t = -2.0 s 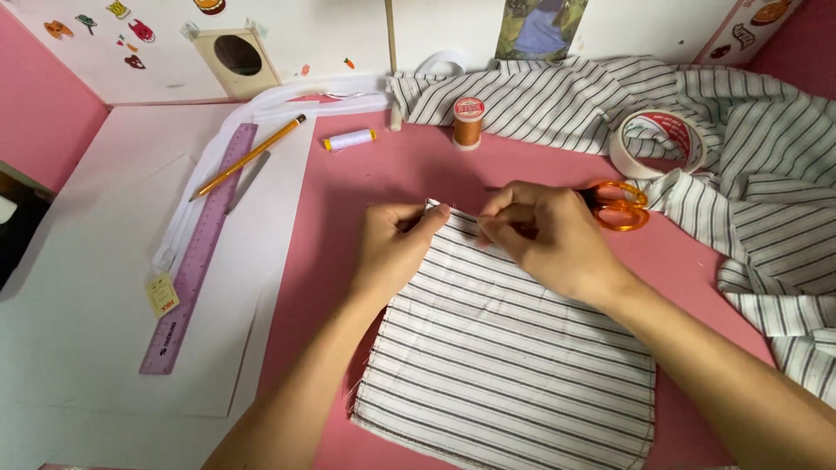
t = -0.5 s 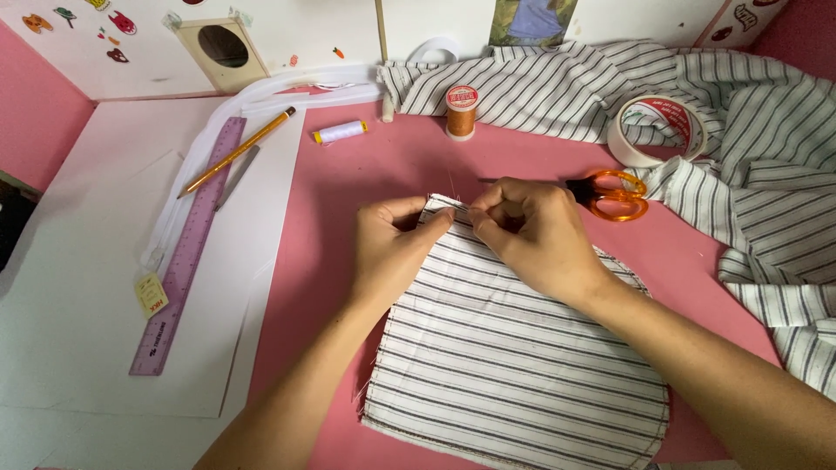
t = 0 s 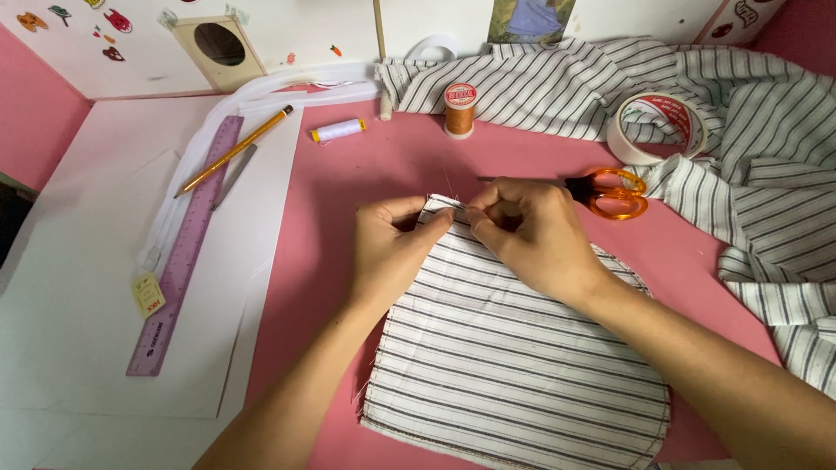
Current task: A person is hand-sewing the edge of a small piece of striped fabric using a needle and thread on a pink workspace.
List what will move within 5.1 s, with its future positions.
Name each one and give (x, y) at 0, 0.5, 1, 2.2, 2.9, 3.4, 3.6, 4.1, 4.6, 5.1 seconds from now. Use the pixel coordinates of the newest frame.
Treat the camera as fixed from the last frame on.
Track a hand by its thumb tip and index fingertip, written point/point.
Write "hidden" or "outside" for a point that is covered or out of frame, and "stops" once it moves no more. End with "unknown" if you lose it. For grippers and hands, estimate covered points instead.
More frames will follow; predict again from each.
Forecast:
small striped fabric piece: (512, 346) (513, 342) (513, 341) (509, 332) (513, 327) (520, 331) (524, 332) (517, 326) stops
sewing needle with thread: (462, 206) (460, 206) (459, 203) (458, 198) (477, 201) (475, 201) (477, 193) stops
short thread end: hidden hidden hidden hidden hidden hidden hidden (455, 180) (427, 190) (392, 149)
left hand: (459, 217)/(454, 211) (446, 213)/(446, 206) (444, 215)/(443, 207) (440, 205)/(456, 205) (453, 226)/(463, 224) (448, 214)/(464, 216) (465, 213)/(466, 202) (452, 210)/(441, 169) (421, 178)/(399, 154) (380, 137)/(356, 108)
right hand: (472, 216)/(469, 222) (471, 214)/(470, 219) (471, 214)/(468, 220) (478, 186)/(461, 197) (494, 226)/(478, 202) (479, 200)/(475, 199) (483, 193)/(472, 193) (481, 189)/(468, 190) (485, 191)/(474, 197) (478, 197)/(469, 202)

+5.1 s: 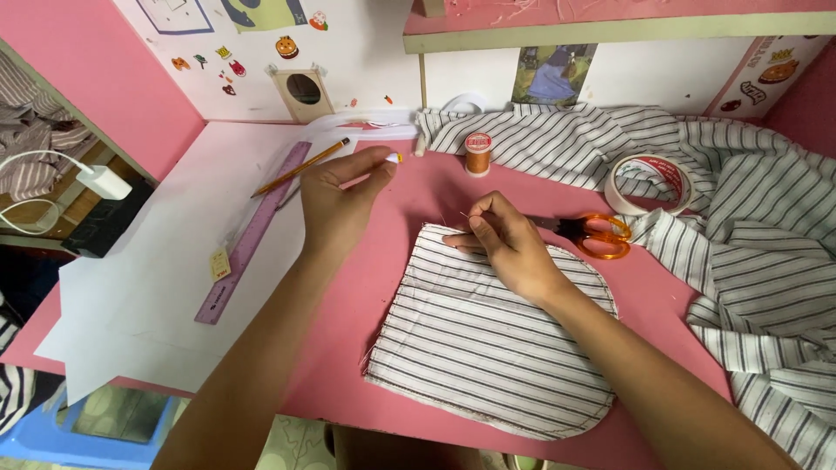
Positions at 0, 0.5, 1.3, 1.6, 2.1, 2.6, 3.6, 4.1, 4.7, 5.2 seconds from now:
orange-handled scissors: (575, 230) (575, 230) (575, 230) (575, 230) (565, 229) (564, 227) (499, 243) (581, 179) (571, 182) (565, 179)
short thread end: (408, 178) hidden hidden (431, 219) (424, 214) (422, 214) (424, 215) (418, 167) hidden hidden
left hand: (399, 168)/(385, 146) (438, 236)/(453, 214) (418, 226)/(435, 221) (420, 214)/(437, 211) (412, 205)/(425, 201) (408, 205)/(424, 201) (411, 206)/(428, 201) (397, 171)/(419, 169) outside (470, 17)/outside
right hand: (468, 221)/(461, 224) (461, 222)/(456, 221) (494, 253)/(489, 228) (496, 268)/(476, 254) (606, 235)/(578, 208) (596, 239)/(601, 249) (509, 262)/(492, 241) (577, 199)/(599, 187) (577, 209)/(591, 179) (585, 208)/(588, 184)

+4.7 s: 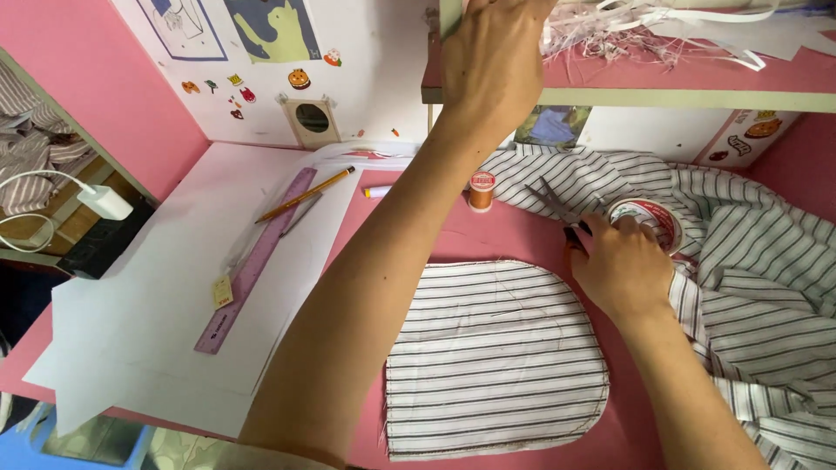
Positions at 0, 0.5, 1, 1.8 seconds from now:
small striped fabric piece: (494, 358) (494, 358) (488, 359) (518, 377)
left hand: (495, 47)/(546, 10) (490, 81)/(505, 69) (407, 254)/(385, 277) (457, 281)/(465, 258)
right hand: (577, 251)/(590, 222) (584, 250)/(587, 226) (500, 323)/(493, 307) (494, 231)/(490, 223)

